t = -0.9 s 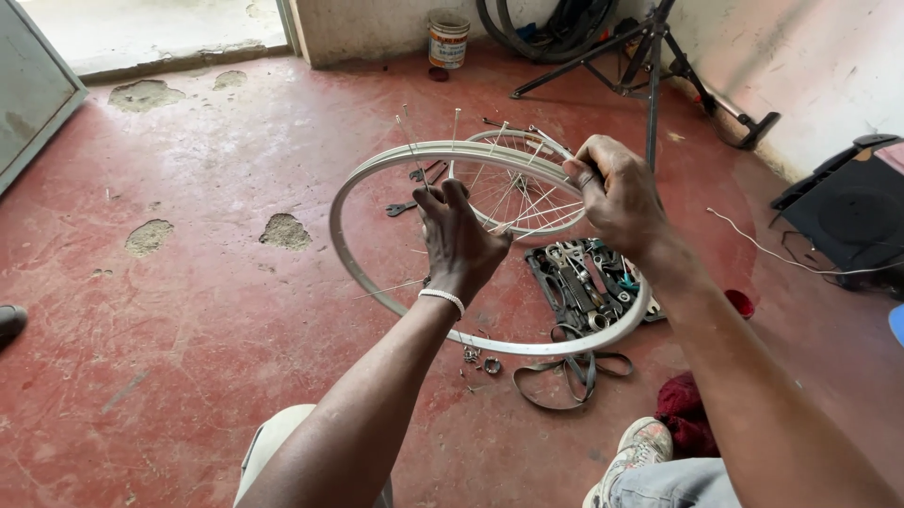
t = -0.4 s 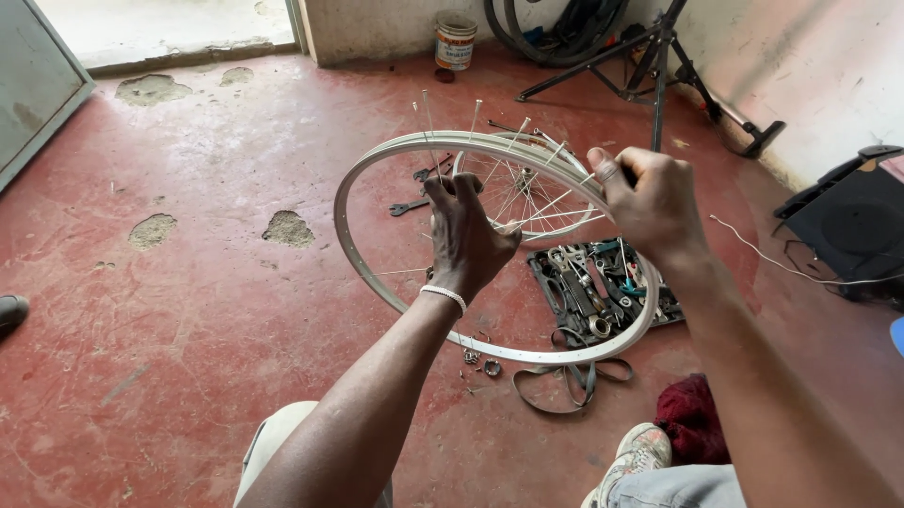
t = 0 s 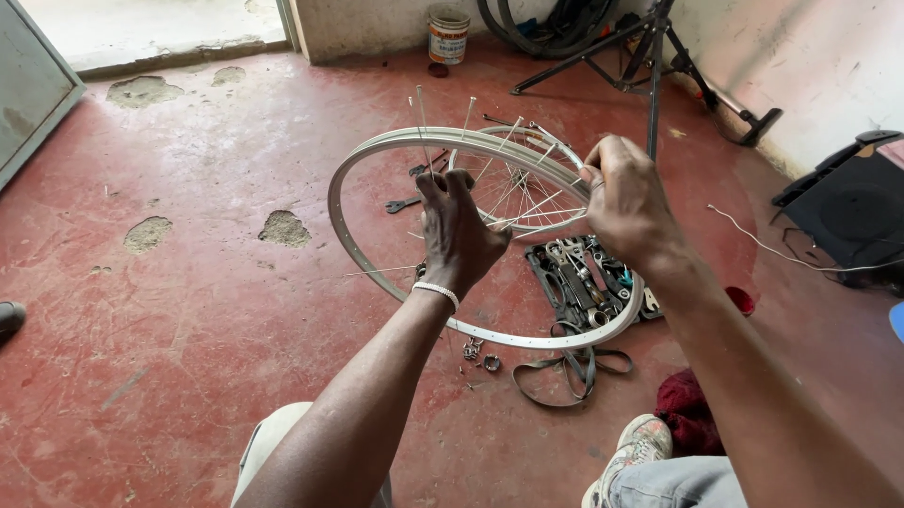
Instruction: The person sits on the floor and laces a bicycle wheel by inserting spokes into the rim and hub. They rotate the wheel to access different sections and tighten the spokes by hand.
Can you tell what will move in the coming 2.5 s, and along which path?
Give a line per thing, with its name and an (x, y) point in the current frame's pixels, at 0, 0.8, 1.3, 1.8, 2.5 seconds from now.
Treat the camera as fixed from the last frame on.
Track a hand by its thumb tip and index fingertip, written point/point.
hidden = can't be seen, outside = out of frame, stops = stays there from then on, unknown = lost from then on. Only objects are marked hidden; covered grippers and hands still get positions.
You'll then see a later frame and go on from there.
right hand: (585, 170)/(587, 178) (581, 175)/(587, 199) (578, 168)/(592, 197) (586, 189)/(591, 210) (579, 188)/(587, 212)

